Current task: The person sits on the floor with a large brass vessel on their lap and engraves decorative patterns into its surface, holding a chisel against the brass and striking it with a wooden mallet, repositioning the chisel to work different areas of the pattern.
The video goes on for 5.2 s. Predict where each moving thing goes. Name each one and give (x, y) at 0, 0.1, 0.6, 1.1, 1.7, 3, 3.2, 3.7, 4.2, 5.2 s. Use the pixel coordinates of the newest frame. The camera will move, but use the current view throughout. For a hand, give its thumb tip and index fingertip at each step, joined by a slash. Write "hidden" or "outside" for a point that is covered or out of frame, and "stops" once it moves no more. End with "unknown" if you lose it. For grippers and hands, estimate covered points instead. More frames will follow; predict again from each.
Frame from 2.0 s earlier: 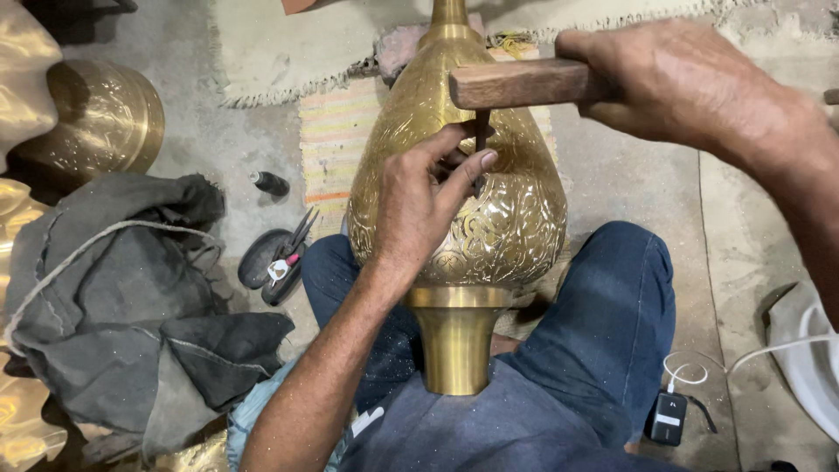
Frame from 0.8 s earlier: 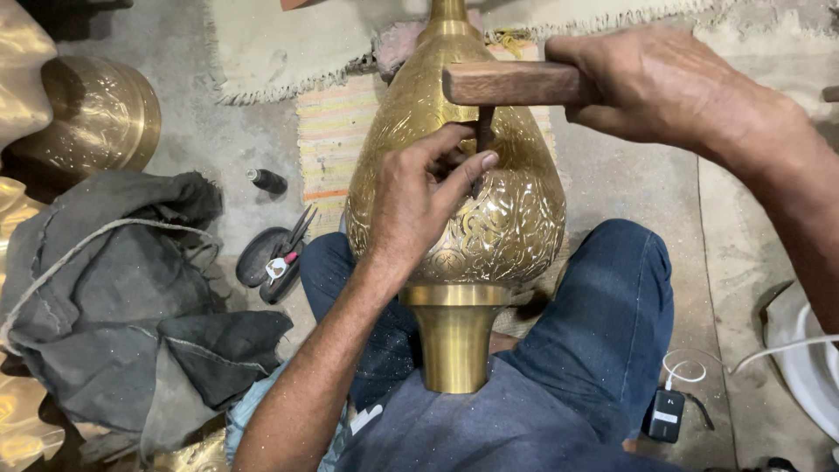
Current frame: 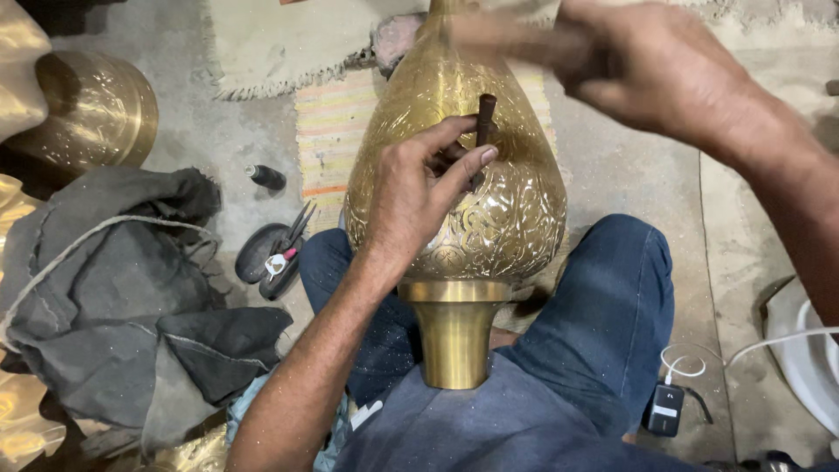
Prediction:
small dark metal chisel: (482, 138) (481, 138) (482, 137) (482, 134) (481, 139) (484, 135) (483, 135) (456, 124) (476, 132) (480, 137)
wooden mallet stick: (577, 52) (595, 46) (596, 51) (600, 33) (585, 82) (601, 79) (601, 96) (609, 91) (608, 101) (598, 92)
left hand: (485, 156)/(473, 128) (484, 159)/(474, 128) (485, 158)/(474, 130) (484, 155)/(471, 126) (485, 153)/(474, 123) (486, 156)/(477, 122) (485, 157)/(475, 125) (461, 138)/(457, 109) (480, 153)/(478, 119) (484, 157)/(473, 121)
right hand: (570, 80)/(577, 59) (564, 85)/(569, 69) (565, 86)/(568, 67) (572, 78)/(579, 57) (574, 88)/(571, 61) (597, 116)/(606, 86) (601, 124)/(616, 94) (599, 122)/(611, 90) (596, 123)/(605, 94) (592, 113)/(600, 78)

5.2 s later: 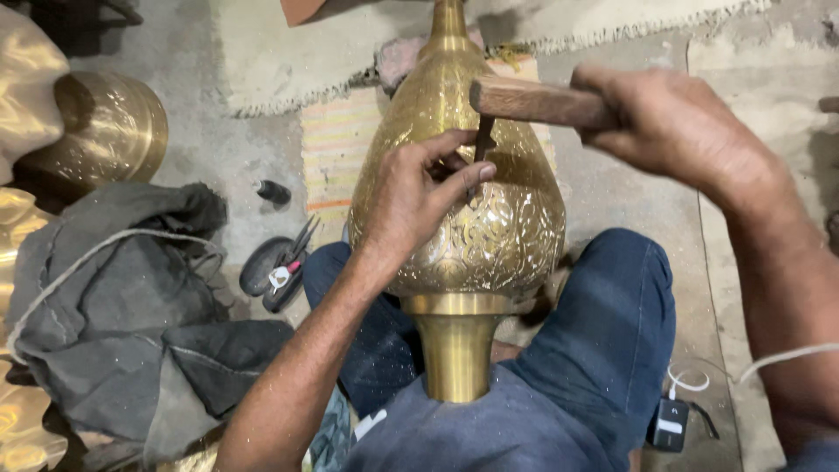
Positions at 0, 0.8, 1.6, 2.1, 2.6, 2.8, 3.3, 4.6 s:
small dark metal chisel: (480, 153) (480, 148) (484, 149) (487, 149) (489, 149) (488, 151) (449, 143) (320, 288)
wooden mallet stick: (593, 110) (595, 72) (619, 54) (595, 113) (608, 105) (617, 103) (593, 137) (562, 161)
left hand: (484, 172)/(473, 138) (483, 169)/(473, 137) (484, 167)/(481, 136) (489, 169)/(484, 139) (492, 169)/(488, 137) (493, 170)/(488, 137) (443, 161)/(439, 131) (327, 268)/(320, 253)
right hand: (587, 130)/(594, 97) (580, 120)/(582, 81) (590, 95)/(595, 79) (583, 130)/(590, 96) (589, 140)/(600, 101) (591, 142)/(604, 111) (580, 164)/(591, 139) (514, 183)/(529, 161)

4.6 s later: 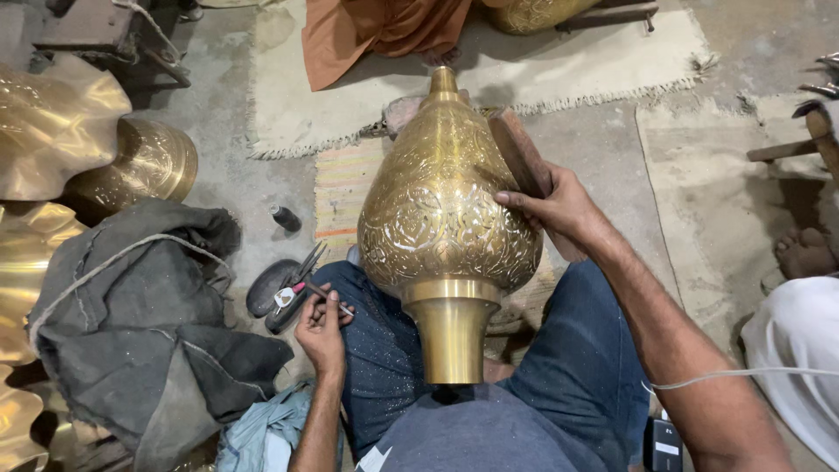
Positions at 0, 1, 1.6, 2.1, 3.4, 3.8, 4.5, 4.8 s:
small dark metal chisel: (325, 296) (423, 180) (460, 167) (462, 170) stops
wooden mallet stick: (535, 181) (531, 185) (536, 156) (562, 90) (547, 126) (544, 97) (547, 100) (544, 108)
left hand: (334, 276)/(327, 265) (436, 192)/(427, 166) (466, 180)/(461, 154) stops
right hand: (497, 197)/(509, 185) (497, 204)/(506, 185) (516, 189)/(527, 161) (534, 118)/(541, 99) (544, 139)/(548, 113) (544, 137)/(546, 115) (534, 134)/(541, 118) (535, 140)/(539, 116)

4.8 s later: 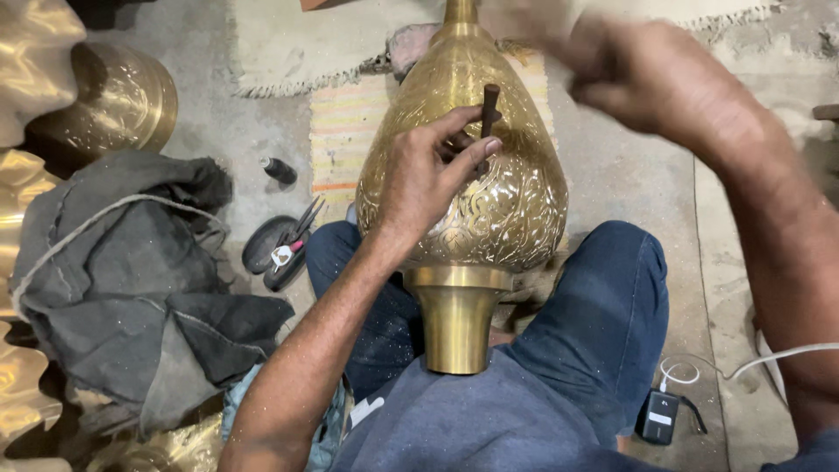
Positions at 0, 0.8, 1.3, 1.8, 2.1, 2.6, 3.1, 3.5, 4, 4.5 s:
wooden mallet stick: (590, 55) (583, 78) (577, 70) (573, 53) (589, 47) (579, 57) (574, 86) (598, 59) (604, 54) (584, 66)
right hand: (573, 96)/(581, 65) (578, 102)/(583, 73) (577, 100)/(584, 74) (572, 97)/(581, 64) (567, 92)/(574, 65) (563, 99)/(571, 57) (563, 103)/(569, 66) (569, 101)/(582, 76) (575, 101)/(580, 73) (576, 109)/(591, 83)

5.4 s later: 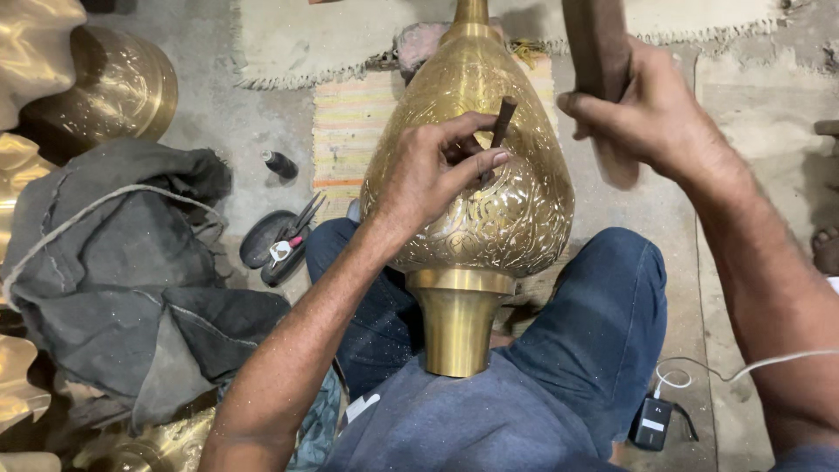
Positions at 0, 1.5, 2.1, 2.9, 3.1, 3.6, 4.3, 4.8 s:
wooden mallet stick: (604, 79) (591, 102) (609, 69) (611, 65) (620, 66) (612, 65) (639, 42) (636, 63)
right hand: (575, 116)/(584, 84) (583, 120)/(597, 102) (587, 116)/(594, 80) (583, 113)/(595, 93) (577, 105)/(590, 82) (594, 121)/(602, 94) (598, 74)/(600, 56) (591, 94)/(607, 81)

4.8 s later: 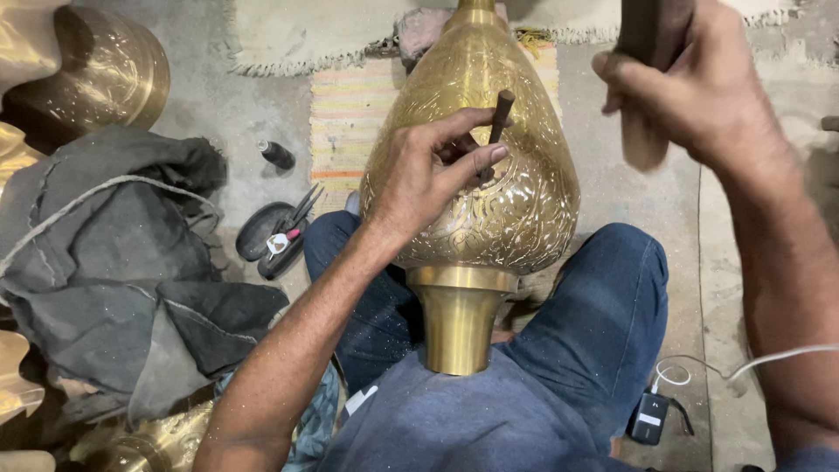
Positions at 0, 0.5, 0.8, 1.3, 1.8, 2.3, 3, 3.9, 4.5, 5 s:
small dark metal chisel: (494, 135) (497, 135) (498, 137) (499, 137) (501, 137) (504, 137) (504, 137) (503, 142) (328, 154) (343, 175)
wooden mallet stick: (650, 55) (640, 66) (644, 73) (645, 83) (671, 56) (615, 112) (620, 111) (613, 138) (609, 206) (587, 247)
left hand: (496, 155)/(490, 119) (500, 155)/(498, 117) (502, 157)/(499, 119) (498, 159)/(498, 123) (501, 156)/(504, 122) (501, 156)/(505, 121) (506, 159)/(508, 120) (494, 161)/(499, 133) (339, 141)/(339, 137) (351, 175)/(348, 175)
right hand: (602, 87)/(619, 74) (599, 113)/(608, 89) (601, 114)/(616, 91) (598, 113)/(607, 89) (617, 97)/(627, 86) (615, 103)/(625, 97) (611, 120)/(621, 106) (603, 158)/(619, 127) (579, 198)/(589, 191) (565, 219)/(555, 236)

